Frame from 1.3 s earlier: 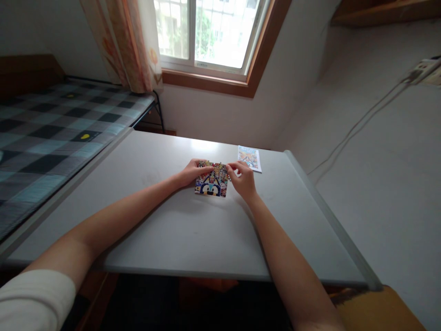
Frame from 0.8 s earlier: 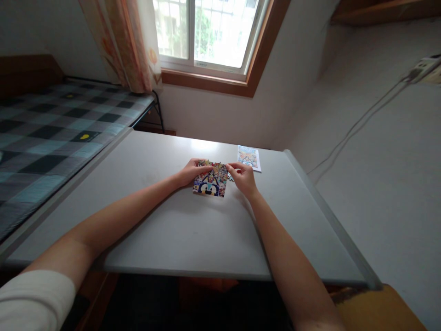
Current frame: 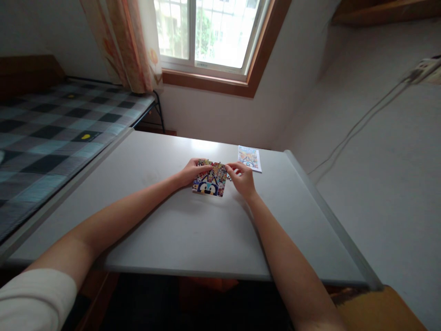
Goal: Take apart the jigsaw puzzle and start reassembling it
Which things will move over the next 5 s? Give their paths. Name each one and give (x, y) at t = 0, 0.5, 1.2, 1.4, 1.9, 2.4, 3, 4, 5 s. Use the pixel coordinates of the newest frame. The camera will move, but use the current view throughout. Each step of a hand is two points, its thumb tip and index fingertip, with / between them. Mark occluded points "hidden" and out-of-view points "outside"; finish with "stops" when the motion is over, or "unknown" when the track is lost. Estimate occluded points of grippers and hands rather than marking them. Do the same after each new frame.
colorful cartoon jigsaw puzzle: (209, 179) (207, 187) (207, 188) (208, 188) (212, 190) (212, 191) (213, 190) stops
left hand: (215, 168)/(213, 169) (214, 170)/(215, 168) (216, 173)/(215, 173) (216, 173)/(215, 172) (217, 175)/(215, 173) (216, 175)/(215, 173) (217, 178)/(217, 174) stops
right hand: (226, 166)/(224, 169) (218, 173)/(220, 176) (218, 174)/(218, 176) (218, 173)/(218, 175) (219, 172)/(220, 173) (230, 168)/(230, 168) (220, 173)/(222, 177) (224, 169)/(225, 171) (219, 174)/(220, 177)

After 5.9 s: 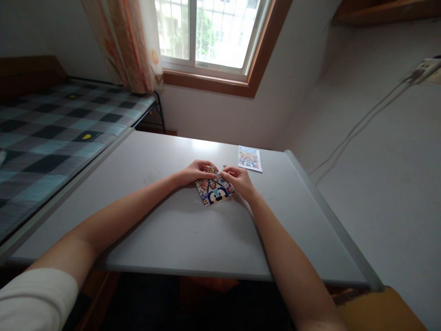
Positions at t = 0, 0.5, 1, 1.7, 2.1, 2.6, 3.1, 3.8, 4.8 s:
colorful cartoon jigsaw puzzle: (213, 186) (213, 186) (213, 186) (213, 186) (215, 176) (217, 172) stops
left hand: (217, 177)/(217, 173) (216, 176)/(217, 172) (217, 177)/(217, 173) (216, 177)/(216, 172) (207, 157)/(213, 161) (215, 172)/(216, 168) (215, 173)/(217, 169) stops
right hand: (221, 174)/(221, 177) (221, 173)/(222, 176) (220, 173)/(221, 177) (228, 165)/(229, 164) (225, 167)/(224, 171) (228, 165)/(229, 169) stops

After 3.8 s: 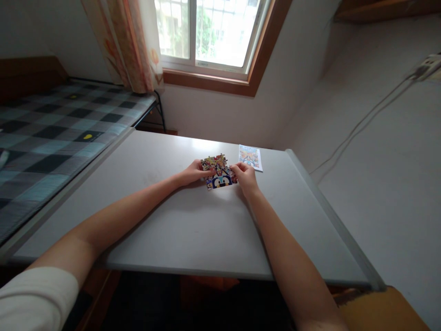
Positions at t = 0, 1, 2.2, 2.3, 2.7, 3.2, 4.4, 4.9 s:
colorful cartoon jigsaw puzzle: (218, 172) (219, 172) (218, 172) (218, 171) (212, 165) stops
left hand: (216, 174)/(218, 171) (216, 174)/(218, 171) (216, 173)/(218, 170) (215, 173)/(218, 169) (212, 164)/(214, 161) (215, 172)/(216, 164) stops
right hand: (230, 166)/(233, 171) (230, 166)/(232, 170) (233, 161)/(233, 164) (235, 162)/(235, 165) (225, 167)/(226, 172) (221, 171)/(222, 172) (222, 168)/(223, 171) (223, 167)/(221, 169)

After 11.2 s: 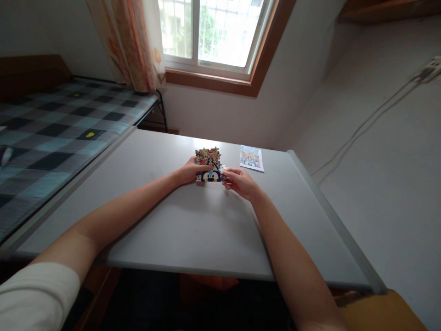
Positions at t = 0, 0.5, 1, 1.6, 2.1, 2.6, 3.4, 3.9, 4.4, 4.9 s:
right hand: (222, 172)/(223, 176) (224, 168)/(226, 171) (232, 163)/(233, 166) (222, 169)/(226, 174) (233, 162)/(231, 171) (219, 172)/(222, 176) (221, 169)/(222, 174) (222, 170)/(222, 173) (226, 168)/(228, 168) (220, 171)/(222, 177)

